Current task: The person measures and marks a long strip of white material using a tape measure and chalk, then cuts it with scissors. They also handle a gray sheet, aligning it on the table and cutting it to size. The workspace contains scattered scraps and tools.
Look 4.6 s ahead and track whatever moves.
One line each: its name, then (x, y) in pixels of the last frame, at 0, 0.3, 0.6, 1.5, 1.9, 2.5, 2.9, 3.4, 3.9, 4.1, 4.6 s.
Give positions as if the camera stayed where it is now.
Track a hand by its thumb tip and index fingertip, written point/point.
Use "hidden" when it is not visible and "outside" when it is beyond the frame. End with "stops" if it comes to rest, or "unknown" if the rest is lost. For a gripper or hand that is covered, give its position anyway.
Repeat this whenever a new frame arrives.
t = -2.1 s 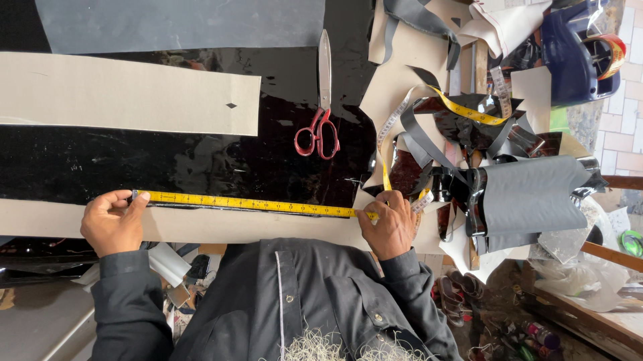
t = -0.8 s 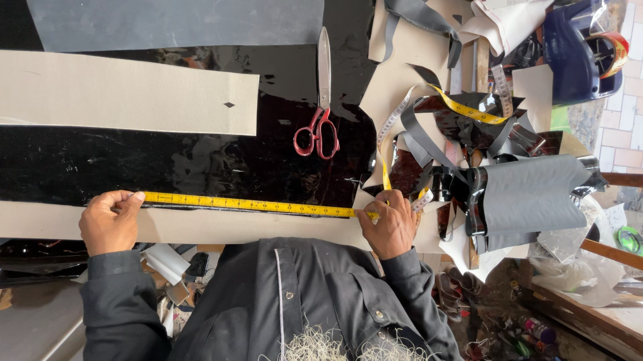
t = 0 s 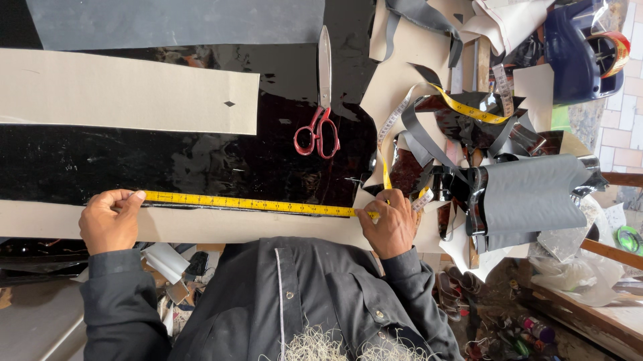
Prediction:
yellow and white tape measure: (301, 209) (302, 209) (302, 209) (303, 207) (302, 209) (299, 202) (299, 202) (293, 200) (298, 209) (300, 206) (206, 209)
small white chalk piece: hidden hidden hidden hidden hidden hidden hidden hidden hidden (356, 206) (218, 200)
left hand: (140, 195)/(134, 198) (140, 195)/(134, 199) (141, 194)/(134, 199) (142, 192)/(134, 196) (139, 196)/(130, 201) (143, 194)/(133, 199) (138, 189)/(128, 196) (136, 191)/(128, 200) (146, 205)/(134, 204) (148, 216)/(133, 201) (163, 230)/(136, 208)
right hand: (358, 213)/(367, 213) (358, 213)/(367, 212) (358, 213)/(367, 213) (360, 213)/(368, 213) (358, 213)/(366, 215) (356, 205)/(363, 207) (355, 207)/(363, 202) (335, 211)/(342, 206) (343, 219)/(353, 214) (350, 218)/(356, 202) (224, 208)/(215, 203)

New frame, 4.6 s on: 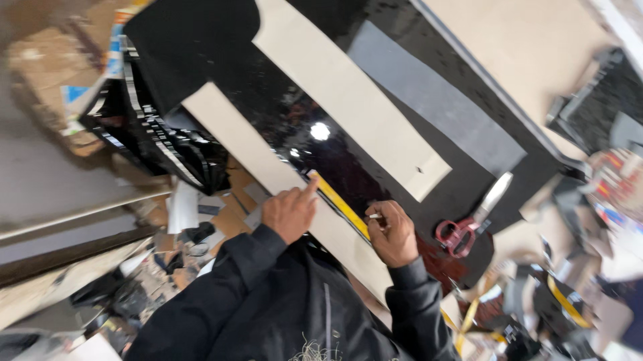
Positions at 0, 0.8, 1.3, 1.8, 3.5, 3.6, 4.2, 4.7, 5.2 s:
yellow and white tape measure: (347, 211) (391, 245) (540, 306) (575, 270) stops
red-handled scissors: (476, 218) (476, 218) (476, 218) (474, 203) (523, 206) stops
long gray strip: (437, 98) (437, 98) (437, 98) (415, 80) (370, 203) (376, 203) (370, 193) stops
small white chalk piece: (375, 216) hidden hidden hidden hidden hidden hidden (477, 296) (465, 299)
left hand: (315, 203)/(315, 176) (315, 189)/(314, 160) (336, 130)/(332, 118) (341, 45)/(318, 31) (293, 131)/(280, 119) (297, 124)/(286, 122) (295, 122)/(290, 116) (290, 124)/(278, 115) (295, 125)/(285, 115)
right hand: (374, 225)/(370, 216) (415, 281)/(429, 281) (600, 274)/(610, 268) (487, 188)/(506, 192) (438, 266)/(470, 264) (445, 271)/(471, 270) (446, 261)/(475, 261) (454, 278)/(470, 282) (439, 279)/(451, 284)

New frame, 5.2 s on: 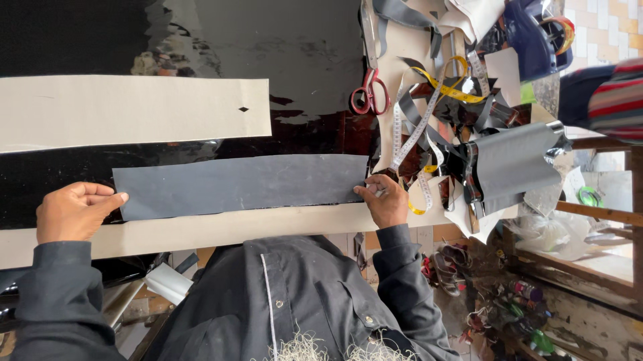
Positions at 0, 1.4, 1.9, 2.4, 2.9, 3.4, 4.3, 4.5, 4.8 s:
red-handled scissors: (372, 67) (373, 52) (245, 259) (163, 251) (149, 248) (143, 243) (228, 278) (275, 284) (329, 258)
long gray strip: (244, 185) (220, 124) (220, 124) (220, 124) (220, 124) (220, 124) (173, 136) (189, 129) (183, 125)
long cream pattern piece: (106, 110) (106, 110) (106, 110) (106, 110) (106, 110) (106, 110) (106, 110) (28, 94) outside
small white chalk piece: (379, 191) (321, 147) stops
large glossy black sheet: (176, 150) (176, 150) (78, 137) (76, 130) (73, 127) stops
left hand: (125, 197)/(108, 197) (120, 237)/(113, 229) (87, 212)/(87, 210) (104, 221)/(92, 213) (95, 217)/(89, 215) (95, 218)/(89, 216) (108, 194)/(106, 164) (120, 168)/(118, 139) (122, 165)/(112, 127)
right hand: (357, 190)/(368, 185) (364, 65)/(367, 77) (254, 280)/(271, 287) (153, 283)/(167, 299) (127, 276)/(145, 294) (122, 268)/(138, 289) (219, 309)/(224, 314) (265, 309)/(264, 324) (314, 287)/(317, 296)

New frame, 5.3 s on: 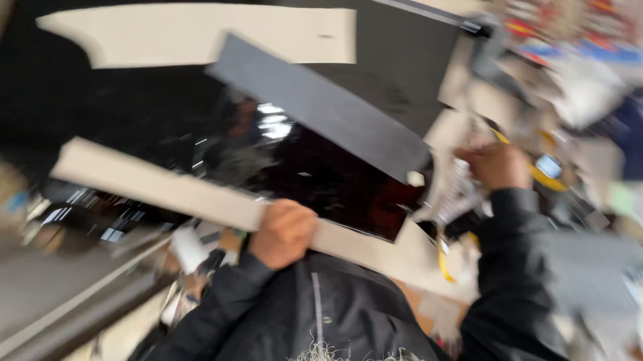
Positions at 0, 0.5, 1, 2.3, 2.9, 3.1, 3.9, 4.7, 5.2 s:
red-handled scissors: (476, 135) (483, 120) (434, 276) (423, 261) (423, 258) (423, 257) (401, 253) (380, 245) (365, 238)
large glossy black sheet: (216, 100) (216, 100) (216, 100) (298, 156) (293, 159) (291, 159) (287, 158) (276, 151) (271, 140)
left hand: (305, 226)/(310, 223) (314, 241)/(317, 237) (309, 248)/(311, 242) (373, 240)/(375, 246) (370, 246)/(364, 233) (367, 238)/(367, 233) (361, 249)/(362, 244) (359, 253)/(362, 249) (361, 253)/(361, 250)
right hand: (461, 153)/(469, 164) (473, 163)/(476, 166) (460, 292)/(469, 310) (439, 284)/(458, 286) (440, 282)/(460, 284) (442, 282)/(463, 284) (416, 275)/(434, 276) (394, 266)/(418, 266) (373, 256)/(394, 259)

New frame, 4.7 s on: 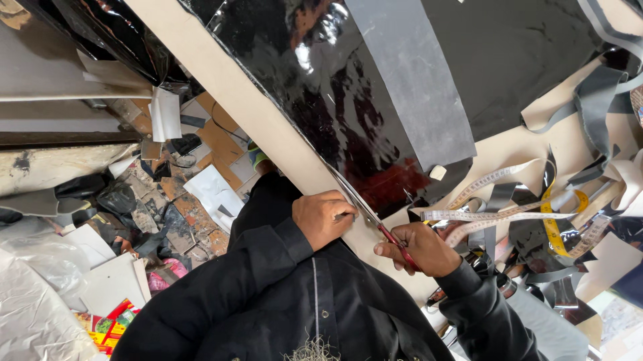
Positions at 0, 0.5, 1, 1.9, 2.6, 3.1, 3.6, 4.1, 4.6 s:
red-handled scissors: (374, 221) (363, 206) (343, 184) (311, 152) (287, 121) (270, 107) (251, 97) (400, 138) (576, 226)
large glossy black sheet: (332, 60) (333, 48) (329, 38) outside stops
left hand: (350, 217)/(355, 215) (351, 218)/(353, 216) (349, 222)/(348, 217) (350, 226)/(353, 222) (353, 231)/(354, 229) (353, 234)/(354, 232) (352, 236)/(353, 234) (276, 214)/(276, 212) (314, 178)/(308, 171)
right hand: (377, 248)/(398, 261) (363, 228)/(380, 241) (349, 209)/(363, 225) (321, 176)/(341, 198) (300, 146)/(323, 167) (285, 131)/(309, 155) (270, 121)/(296, 144) (389, 172)/(396, 179) (536, 226)/(553, 246)

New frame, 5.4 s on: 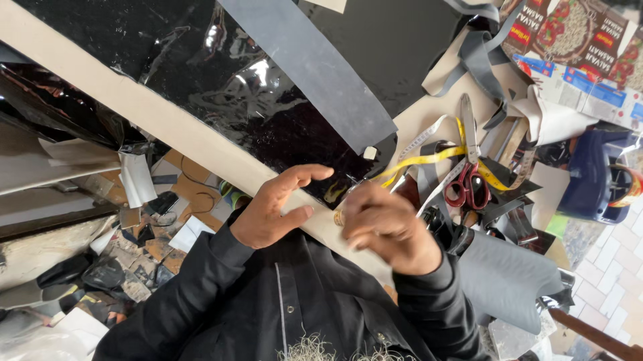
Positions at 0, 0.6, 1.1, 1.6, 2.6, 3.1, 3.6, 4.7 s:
yellow and white tape measure: (422, 159) (392, 174) (392, 167) (348, 187) (284, 217) (306, 202) (327, 210) (336, 207)
red-handled scissors: (470, 162) (468, 157) (498, 162) (475, 152) (490, 185) stops
long gray strip: (311, 62) (311, 62) (311, 62) (311, 62) (311, 62) (330, 64) (320, 63) (315, 68)
small white chalk piece: (370, 152) (370, 152) (370, 152) (370, 152) (372, 170) (375, 119) (348, 82) (346, 84)
left hand: (306, 211)/(320, 182) (336, 193)/(330, 186) (304, 158)/(312, 143) unknown
right hand: (355, 233)/(355, 227) (452, 168)/(471, 153) (486, 173)/(501, 158) (443, 155)/(458, 139) (371, 177)/(375, 167) (371, 127)/(376, 115) (345, 79)/(348, 69) (354, 85)/(341, 76)

